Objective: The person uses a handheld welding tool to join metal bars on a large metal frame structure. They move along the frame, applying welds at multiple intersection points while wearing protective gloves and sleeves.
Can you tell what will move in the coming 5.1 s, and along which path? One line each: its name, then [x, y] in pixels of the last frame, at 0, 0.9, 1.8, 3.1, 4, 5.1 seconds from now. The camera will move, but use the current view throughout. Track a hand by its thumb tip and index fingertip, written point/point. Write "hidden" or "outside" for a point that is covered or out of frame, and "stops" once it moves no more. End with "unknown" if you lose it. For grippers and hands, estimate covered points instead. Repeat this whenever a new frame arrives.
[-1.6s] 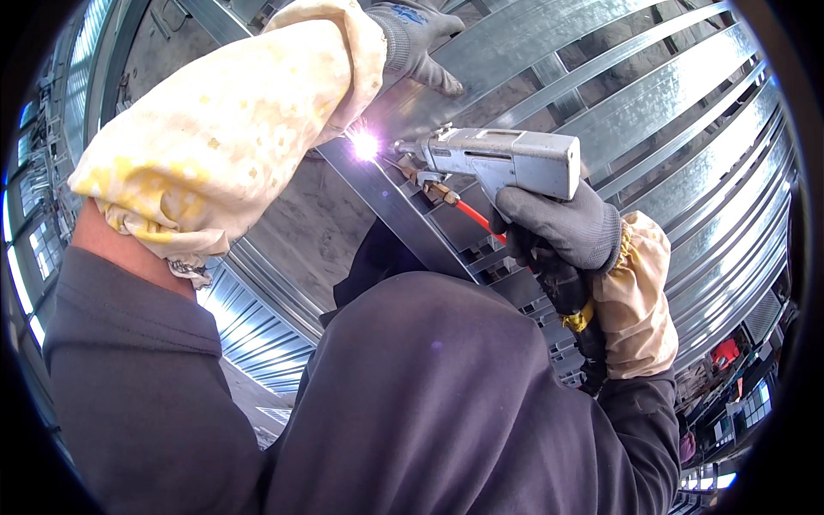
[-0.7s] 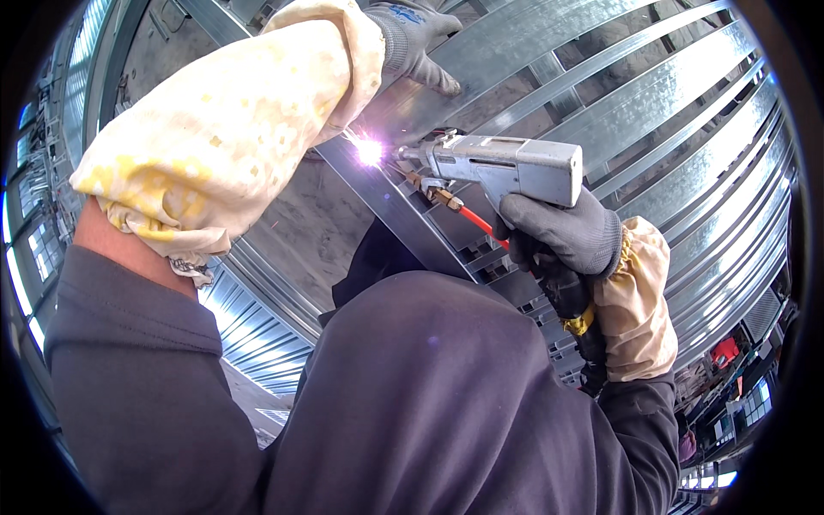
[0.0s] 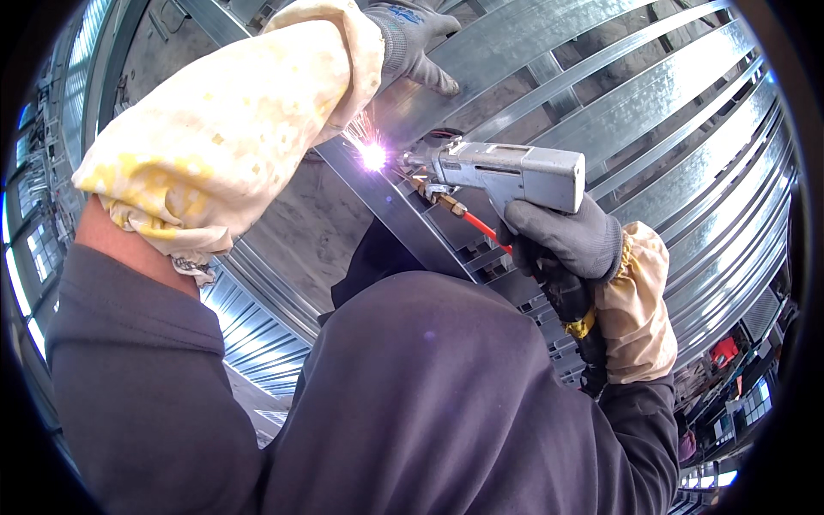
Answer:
silver handheld laser welding gun: [510, 176] [519, 187] [548, 241] [527, 205] [531, 213] [550, 233]
left hand: [447, 90]/[450, 22] [450, 89]/[453, 25] [470, 121]/[484, 22] [473, 132]/[476, 21] unknown
right hand: [511, 202]/[496, 196] [516, 214]/[501, 201] [547, 275]/[528, 236] [525, 240]/[510, 225] [529, 244]/[515, 234] [550, 267]/[530, 240]

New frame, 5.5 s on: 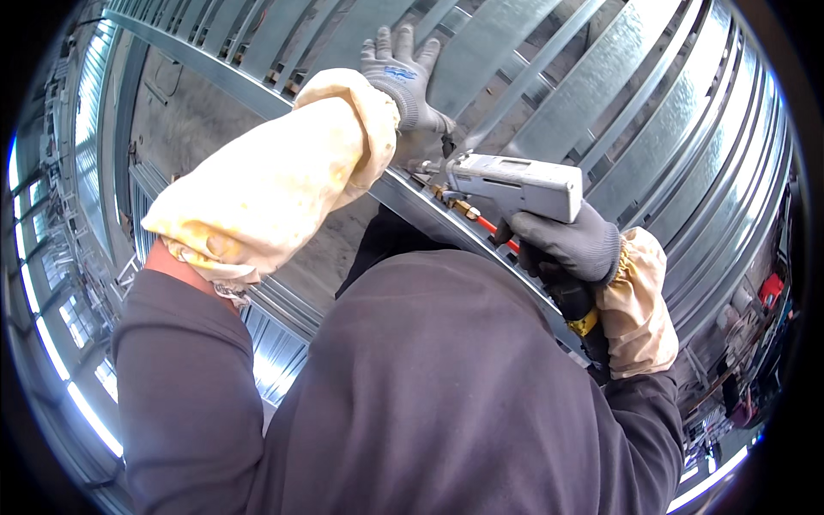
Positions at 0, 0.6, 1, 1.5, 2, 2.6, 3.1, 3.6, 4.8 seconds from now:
silver handheld laser welding gun: [515, 185] [500, 165] [473, 133] [465, 132] [465, 135] [472, 141] [477, 147] [484, 153] [492, 164]
left hand: [444, 120]/[429, 34] [430, 123]/[429, 39] [423, 118]/[418, 59] [429, 120]/[420, 64] [423, 116]/[419, 66] [423, 120]/[417, 66] [429, 127]/[418, 65] [431, 125]/[419, 63] unknown
right hand: [516, 218]/[503, 195] [502, 196]/[492, 191] [473, 156]/[460, 160] [465, 156]/[450, 152] [464, 155]/[454, 159] [469, 163]/[462, 169] [474, 170]/[465, 174] [479, 173]/[476, 183] [489, 189]/[483, 192]

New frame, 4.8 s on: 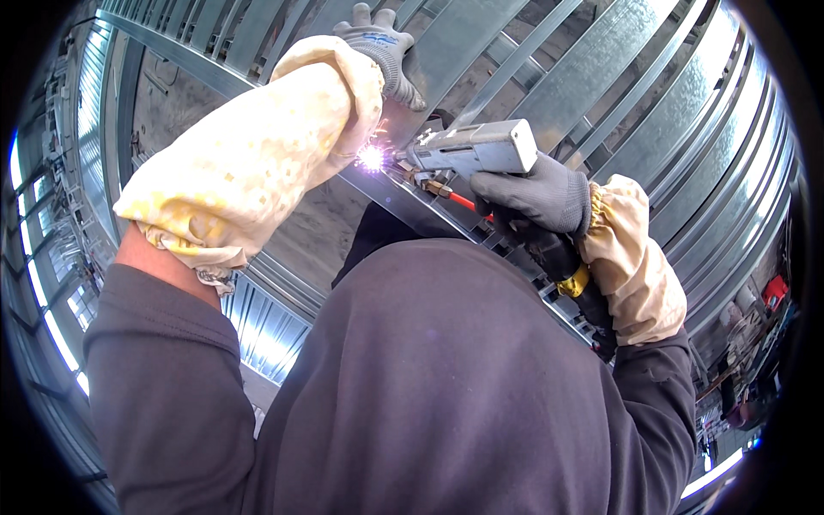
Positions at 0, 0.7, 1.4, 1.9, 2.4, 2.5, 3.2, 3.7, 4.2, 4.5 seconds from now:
silver handheld laser welding gun: [474, 152] [481, 159] [489, 164] [485, 161] [628, 194] [704, 257] hidden hidden hidden [792, 258]
right hand: [468, 178]/[466, 180] [479, 187]/[471, 185] [488, 192]/[482, 188] [490, 190]/[482, 191] [622, 240]/[597, 214] [696, 304]/[661, 284] outside [618, 399]/[607, 371] unknown

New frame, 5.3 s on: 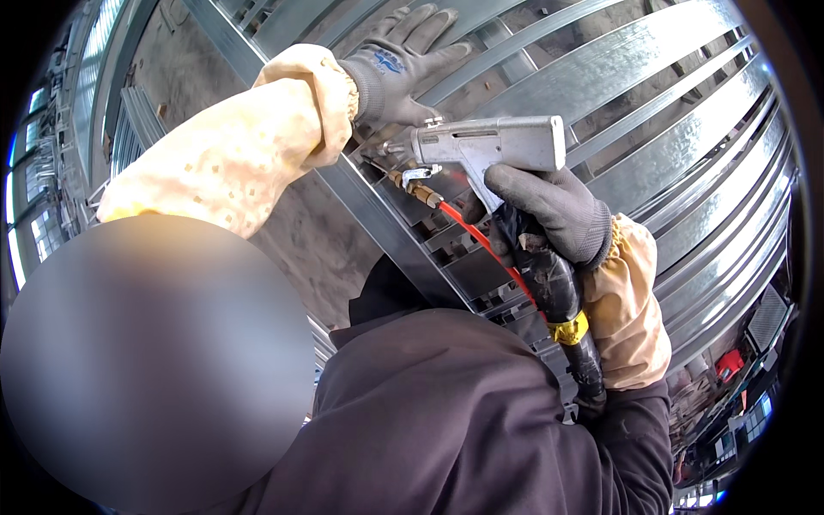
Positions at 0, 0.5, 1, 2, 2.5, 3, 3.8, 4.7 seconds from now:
silver handheld laser welding gun: [487, 151] [478, 149] [477, 150] [481, 157] [532, 221] [504, 202] [472, 161] [476, 165]
left hand: [433, 107]/[474, 43] [433, 107]/[470, 50] [434, 120]/[464, 51] [431, 108]/[465, 36] [460, 122]/[466, 36] [433, 123]/[435, 23] [435, 123]/[442, 19] unknown
right hand: [493, 172]/[470, 173] [482, 169]/[462, 177] [482, 172]/[466, 184] [484, 182]/[465, 187] [536, 253]/[511, 243] [509, 235]/[487, 225] [474, 188]/[460, 189] [479, 194]/[464, 199]

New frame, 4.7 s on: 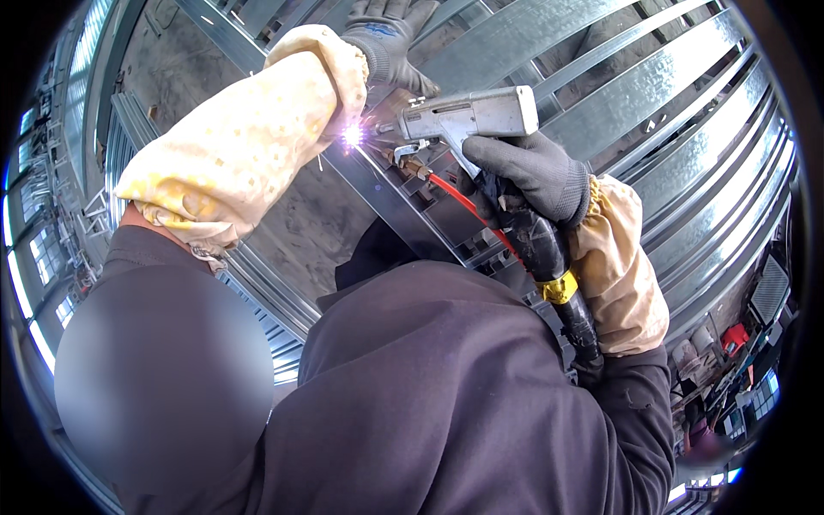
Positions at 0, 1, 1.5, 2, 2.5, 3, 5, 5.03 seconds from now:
silver handheld laser welding gun: [465, 121] [475, 136] [480, 143] [484, 151] [488, 159] [493, 168] [506, 185] [506, 186]
right hand: [469, 144]/[456, 156] [476, 160]/[465, 168] [481, 169]/[469, 175] [484, 177]/[472, 180] [489, 186]/[476, 189] [493, 196]/[480, 198] [505, 214]/[492, 207] [505, 214]/[492, 207]

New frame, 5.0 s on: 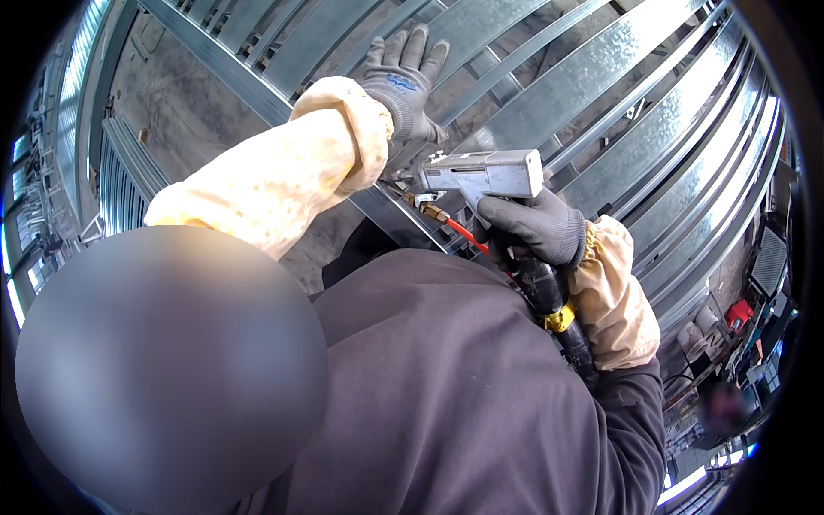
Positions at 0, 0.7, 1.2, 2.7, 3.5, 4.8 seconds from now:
silver handheld laser welding gun: [480, 178] [484, 182] [489, 187] [493, 195] [495, 199] [505, 213]
right hand: [481, 205]/[469, 201] [485, 209]/[472, 204] [490, 215]/[475, 209] [491, 220]/[482, 228] [490, 228]/[481, 224] [504, 242]/[489, 236]

